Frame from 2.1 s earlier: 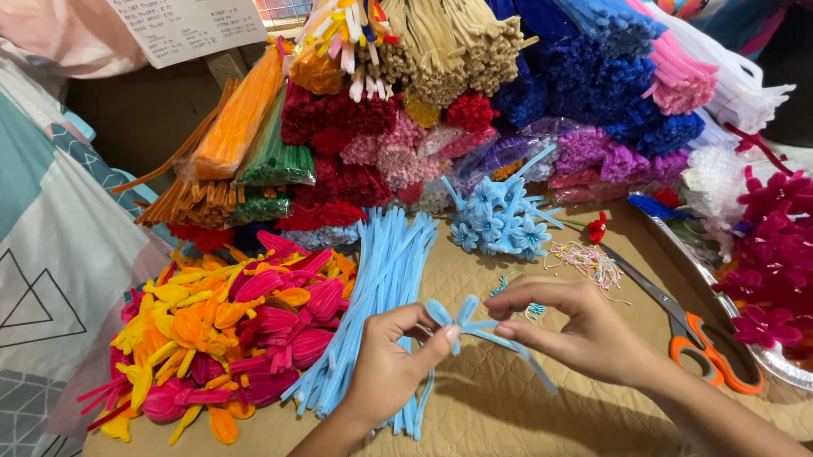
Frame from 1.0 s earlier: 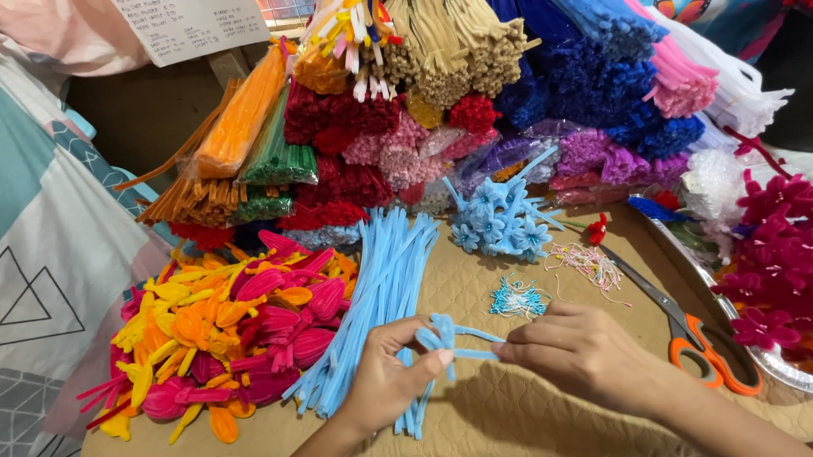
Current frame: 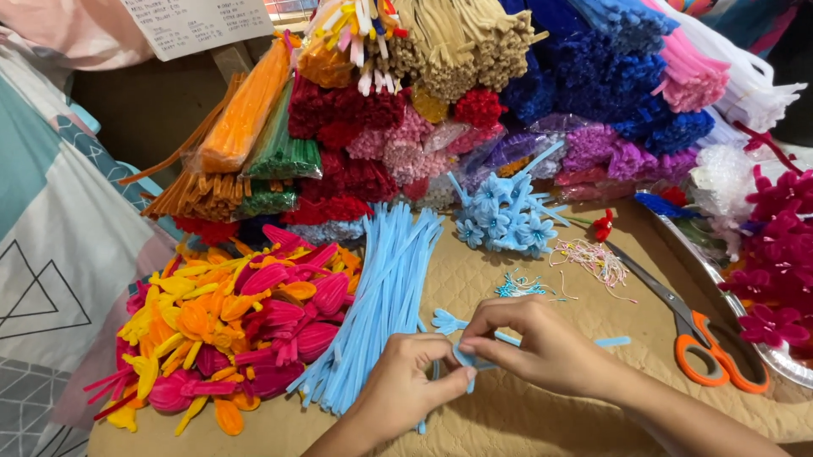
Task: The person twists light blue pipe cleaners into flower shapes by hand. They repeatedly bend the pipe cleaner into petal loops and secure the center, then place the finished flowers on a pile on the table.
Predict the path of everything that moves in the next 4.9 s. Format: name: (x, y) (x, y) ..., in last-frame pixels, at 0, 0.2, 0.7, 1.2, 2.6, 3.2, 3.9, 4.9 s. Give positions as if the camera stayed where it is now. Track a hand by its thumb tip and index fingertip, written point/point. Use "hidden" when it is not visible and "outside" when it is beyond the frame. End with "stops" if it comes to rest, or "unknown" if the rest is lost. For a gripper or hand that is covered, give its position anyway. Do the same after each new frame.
light blue pipe cleaner petal piece: (467, 358) (459, 345) (454, 351) (465, 375) (471, 362) (462, 359) (462, 362) (496, 376)
left hand: (470, 371)/(456, 382) (466, 357)/(462, 360) (463, 362)/(457, 374) (472, 388)/(457, 404) (480, 373)/(478, 366) (462, 372)/(442, 381) (468, 379)/(447, 388) (484, 380)/(476, 372)
right hand: (460, 344)/(470, 355) (460, 336)/(466, 346) (476, 361)/(470, 353) (498, 354)/(482, 347) (486, 356)/(477, 350) (490, 360)/(480, 362) (480, 382)/(474, 374) (495, 356)/(502, 377)

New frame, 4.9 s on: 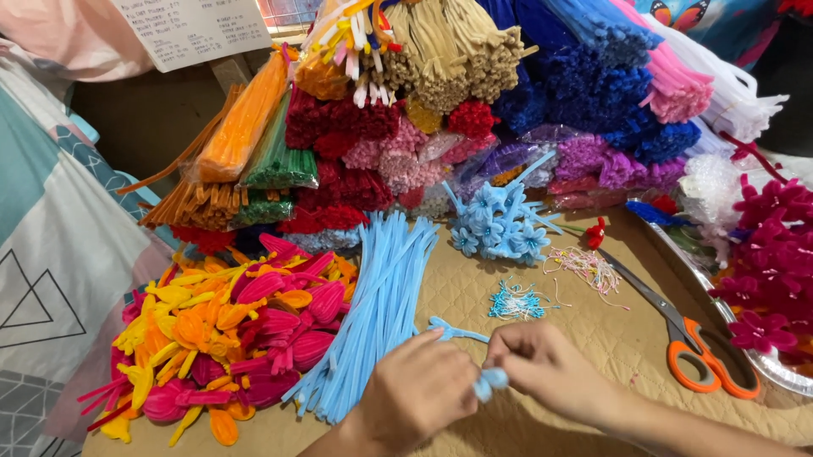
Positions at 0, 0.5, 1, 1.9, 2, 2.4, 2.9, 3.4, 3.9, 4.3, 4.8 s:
light blue pipe cleaner petal piece: (490, 381) (471, 346) (493, 367) (477, 378) (470, 349) (432, 303) (431, 319) (438, 316) (448, 278) (458, 267) (459, 285)
left hand: (479, 384)/(471, 377) (477, 367)/(477, 375) (487, 377)/(483, 366) (497, 389)/(492, 399) (488, 365)/(489, 366) (448, 312)/(452, 310) (444, 316)/(439, 329) (451, 315)/(448, 311) (450, 265)/(453, 263) (451, 270)/(451, 265) (445, 266)/(439, 250)
right hand: (491, 361)/(497, 382) (500, 375)/(484, 365) (515, 365)/(511, 372) (474, 358)/(483, 365) (485, 339)/(471, 335) (471, 355)/(477, 368) (457, 355)/(470, 370) (462, 354)/(464, 341) (469, 287)/(464, 286) (477, 276)/(473, 273) (475, 292)/(473, 294)

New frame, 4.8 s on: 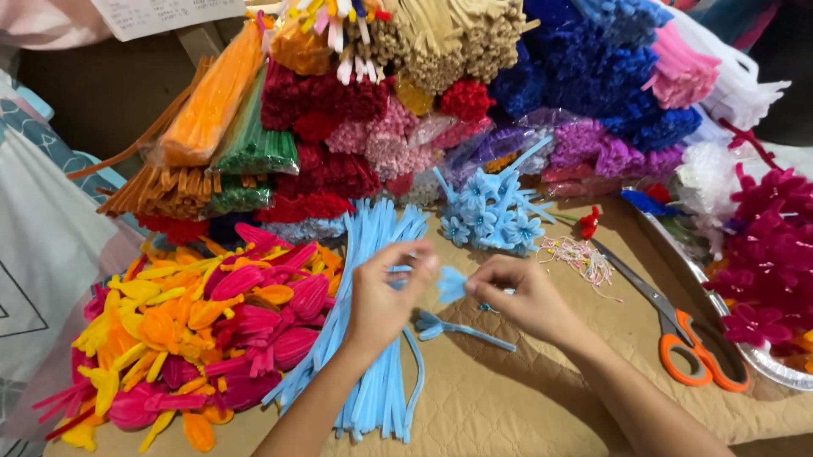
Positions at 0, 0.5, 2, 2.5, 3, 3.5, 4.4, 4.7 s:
light blue pipe cleaner petal piece: (453, 284) (446, 340) stops
small bunch of blue-tipped flower stamens: hidden hidden (469, 296) (463, 287) (467, 294) (454, 286) (462, 285) (465, 286)
left hand: (437, 262)/(430, 244) (434, 263)/(433, 243) (465, 302)/(467, 289) (460, 289)/(460, 285) (467, 297)/(464, 284) (454, 280)/(454, 268) (463, 284)/(463, 275) (468, 288)/(466, 278)
right hand: (467, 288)/(465, 291) (501, 296)/(508, 290) (469, 313)/(477, 310) (468, 299)/(467, 297) (467, 304)/(466, 303) (513, 276)/(512, 271) (484, 284)/(484, 278) (484, 279)/(480, 273)

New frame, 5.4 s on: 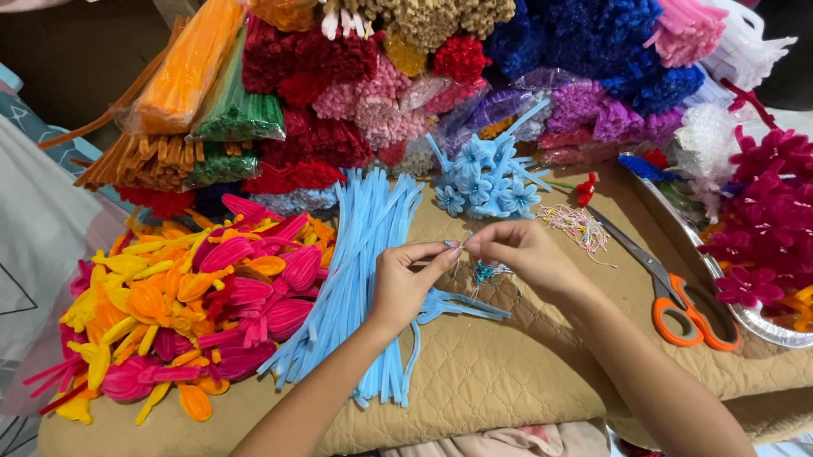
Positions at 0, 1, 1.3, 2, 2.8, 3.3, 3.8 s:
small bunch of blue-tipped flower stamens: (457, 248) (461, 254) (463, 259) (447, 242) stops
left hand: (459, 252)/(457, 245) (467, 261)/(468, 262) (471, 269)/(473, 266) (453, 246)/(452, 240) (447, 239)/(449, 237) (440, 237)/(441, 235) (446, 240)/(450, 242)
right hand: (468, 248)/(464, 251) (473, 259)/(464, 249) (466, 260)/(459, 258) (461, 241)/(441, 244) (453, 255)/(448, 265) (459, 266)/(450, 267) (456, 260)/(447, 254)

